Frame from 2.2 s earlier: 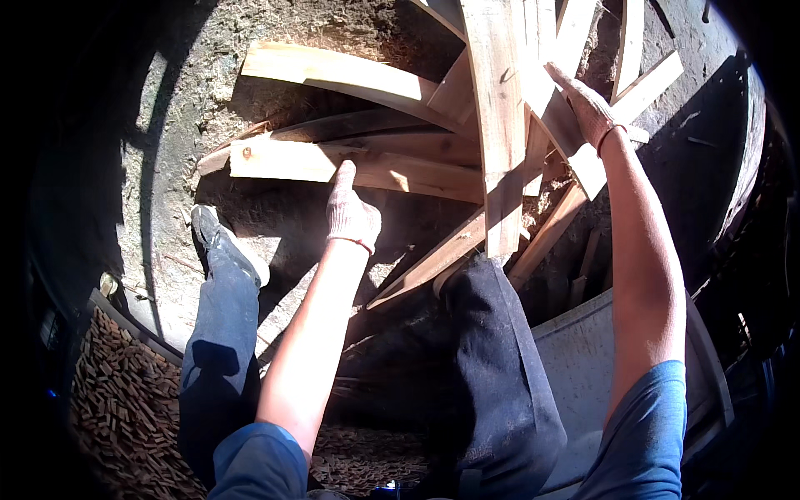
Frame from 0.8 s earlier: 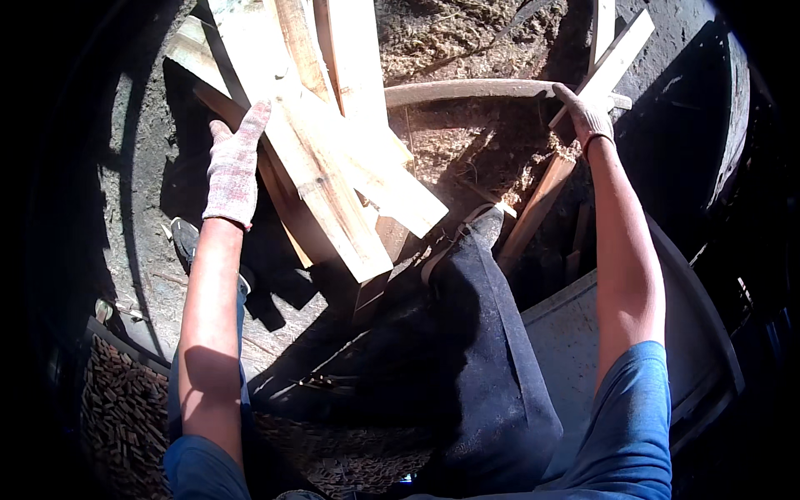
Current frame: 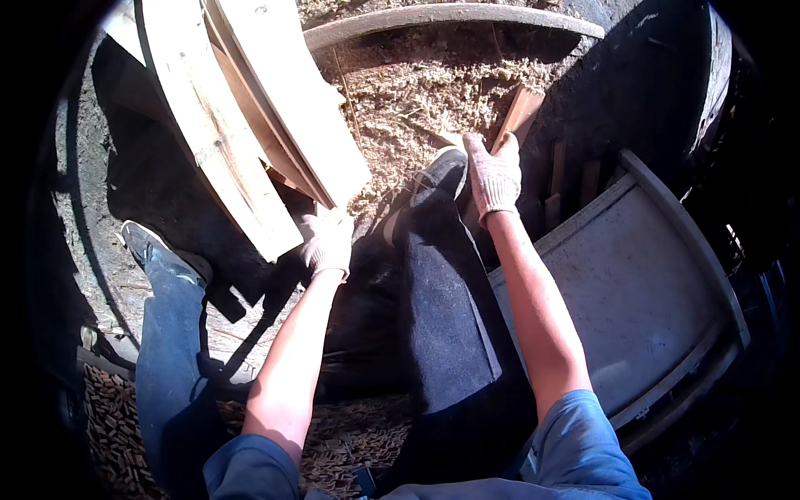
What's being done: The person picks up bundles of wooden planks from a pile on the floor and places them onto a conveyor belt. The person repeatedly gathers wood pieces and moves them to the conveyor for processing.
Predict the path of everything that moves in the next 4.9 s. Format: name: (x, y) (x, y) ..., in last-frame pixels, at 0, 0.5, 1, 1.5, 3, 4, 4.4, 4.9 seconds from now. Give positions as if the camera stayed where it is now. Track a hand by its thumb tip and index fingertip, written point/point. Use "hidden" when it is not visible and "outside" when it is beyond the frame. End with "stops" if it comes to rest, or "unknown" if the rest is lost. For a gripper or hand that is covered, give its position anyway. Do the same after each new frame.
bundle of pale wooden planks: (256, 112) (256, 112) (264, 73) (224, 90) hidden hidden hidden hidden
short pale plank: (418, 117) (288, 276) (198, 118) (136, 152) hidden hidden hidden hidden
reddish narrow plank: (506, 144) (507, 125) (296, 28) (225, 68) hidden hidden hidden hidden
long weathered wooden stick: (444, 14) (444, 14) (444, 14) (444, 14) (444, 14) (444, 14) (444, 14) (254, 97)
left hand: (343, 219)/(314, 221) (320, 299)/(322, 275) (196, 113)/(163, 132) (156, 102)/(179, 103) unknown
right hand: (470, 137)/(504, 135) (490, 140)/(516, 137) outside (231, 19)/(245, 35) unknown

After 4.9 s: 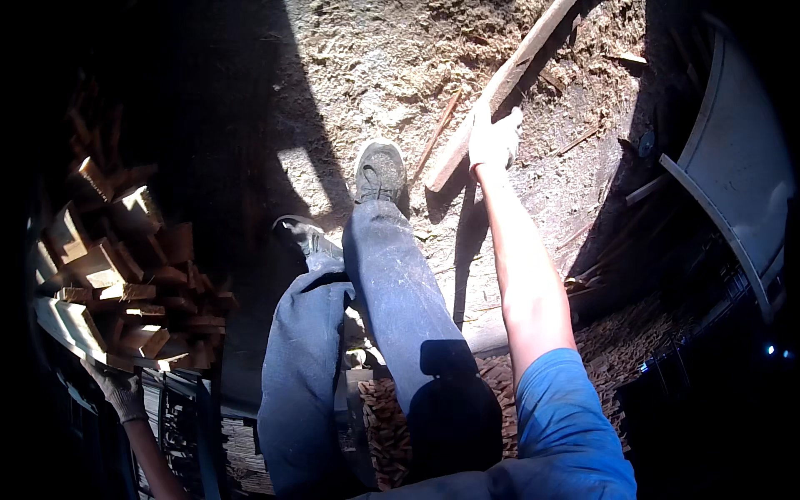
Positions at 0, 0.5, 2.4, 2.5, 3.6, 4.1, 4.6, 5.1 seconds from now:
bundle of pale wooden planks: (81, 327) (78, 295) (78, 295) (78, 295) hidden hidden hidden hidden
long weathered wooden stick: (506, 81) (565, 109) (582, 30) (582, 30) hidden hidden hidden hidden
left hand: (125, 366)/(85, 351) (117, 363)/(83, 348) (221, 405)/(215, 396) (221, 391)/(216, 381) unknown
right hand: (481, 104)/(523, 112) (542, 141)/(565, 134) (474, 427)/(475, 418) (482, 427)/(481, 417) unknown

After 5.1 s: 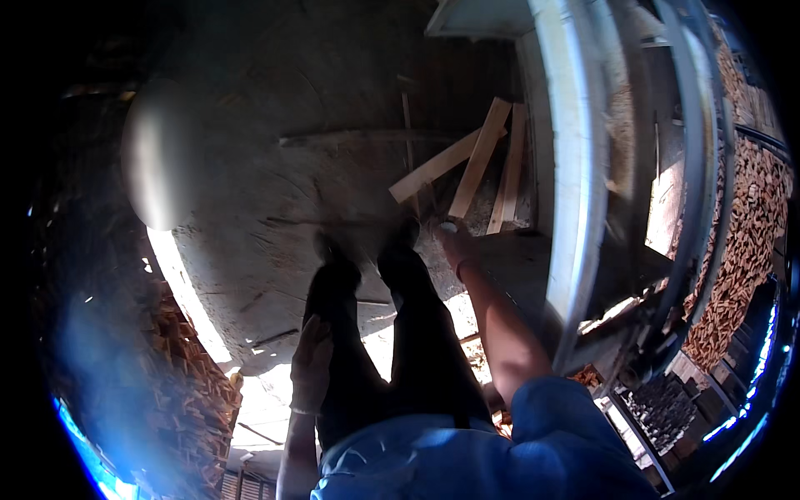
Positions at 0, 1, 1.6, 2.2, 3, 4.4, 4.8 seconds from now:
bunch of wide tan planks: (456, 160) (433, 168) (407, 170) (402, 165) (387, 163) hidden hidden
flat tan plank: (511, 169) (511, 169) (502, 189) (488, 180) (528, 167) (447, 10) (447, 10)
left hand: (329, 341)/(318, 317) (432, 185)/(423, 187) (389, 204)/(383, 202) (381, 205)/(367, 207) (370, 201)/(361, 203) (63, 205)/(65, 214) unknown
right hand: (439, 228)/(449, 225) (484, 186)/(506, 182) (493, 201)/(516, 205) (478, 211)/(493, 216) (499, 170)/(510, 174) (368, 77)/(370, 85) outside

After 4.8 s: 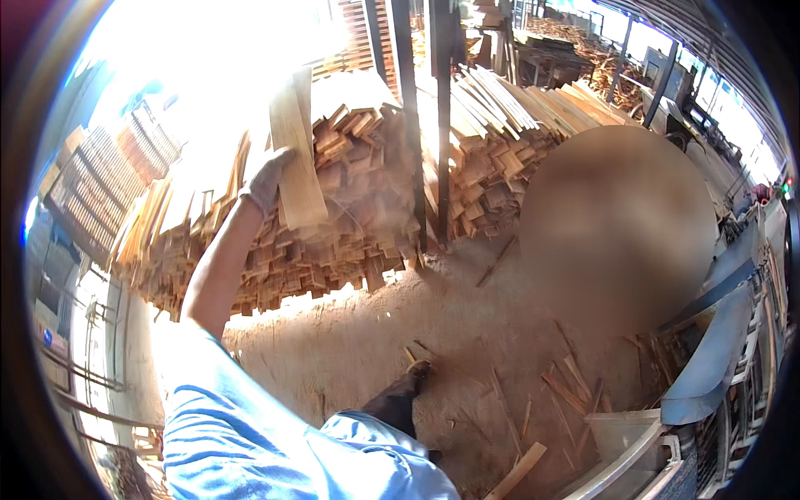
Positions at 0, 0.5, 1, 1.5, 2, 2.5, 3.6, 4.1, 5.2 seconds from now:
flat tan plank: (515, 472) (515, 472) (515, 472) (514, 466) (491, 413) (418, 185) hidden hidden hidden
left hand: (292, 151)/(301, 153) (369, 262)/(377, 245) (295, 389)/(292, 384) (305, 410)/(301, 402) (430, 400)/(430, 376) (428, 233)/(424, 213) (429, 297)/(441, 291) (465, 336)/(473, 338) (319, 457)/(327, 454)
right hand: (482, 459)/(481, 461) (477, 440)/(487, 449) (489, 459)/(505, 470) (522, 453)/(528, 458) (505, 412)/(509, 401) (494, 316)/(508, 300) (389, 450)/(394, 456) (294, 368)/(293, 362) (237, 363)/(241, 353)

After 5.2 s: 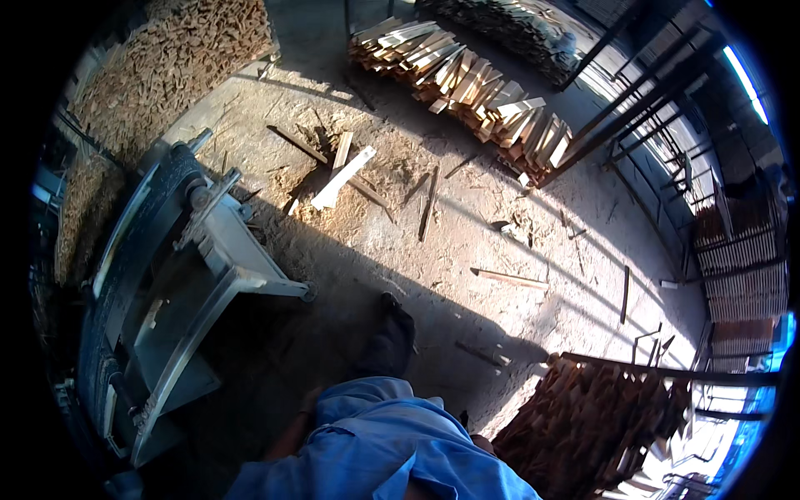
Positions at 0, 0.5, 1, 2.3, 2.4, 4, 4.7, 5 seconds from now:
long pale plank: (344, 177) (344, 177) (344, 177) (377, 170) (381, 172) (511, 99) hidden hidden
short tan plank: (341, 152) (341, 152) (341, 152) (382, 154) (389, 157) hidden hidden hidden
left hand: (328, 389)/(328, 387) (336, 276)/(335, 272) (365, 257)/(352, 266) (380, 188)/(355, 197) (373, 192)/(345, 199) (340, 142)/(333, 154) (341, 139)/(341, 147) (330, 147)/(335, 150)
right hand: (462, 437)/(469, 436) (501, 289)/(511, 280) (418, 163)/(410, 150) (407, 165)/(410, 162) (417, 167)/(420, 165) (495, 129)/(509, 134) (415, 60)/(419, 62) (373, 64)/(374, 66)

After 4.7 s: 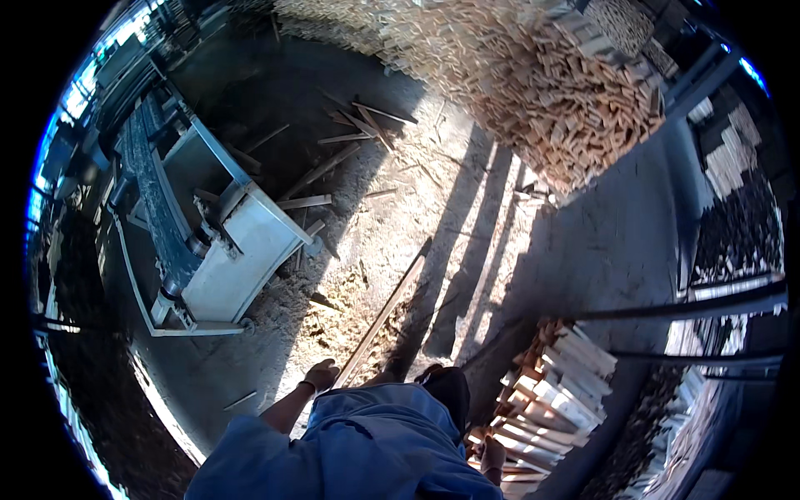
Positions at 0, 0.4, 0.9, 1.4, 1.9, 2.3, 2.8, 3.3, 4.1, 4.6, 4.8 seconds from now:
left hand: (338, 372)/(338, 367) (333, 358)/(336, 361) (391, 308)/(384, 310) (315, 185)/(314, 188) (347, 216)/(347, 224) (293, 171)/(294, 176) (252, 126)/(255, 135) (314, 79)/(318, 81) (260, 62)/(266, 68) (253, 74)/(258, 78) (247, 95)/(252, 99)
right hand: (487, 436)/(482, 441) (491, 375)/(490, 376) (526, 189)/(529, 192) (480, 191)/(485, 196) (375, 75)/(380, 79) (361, 87)/(369, 90) (324, 56)/(332, 61) (267, 32)/(261, 35) (229, 106)/(226, 117) (246, 130)/(243, 137) (244, 138)/(239, 148)

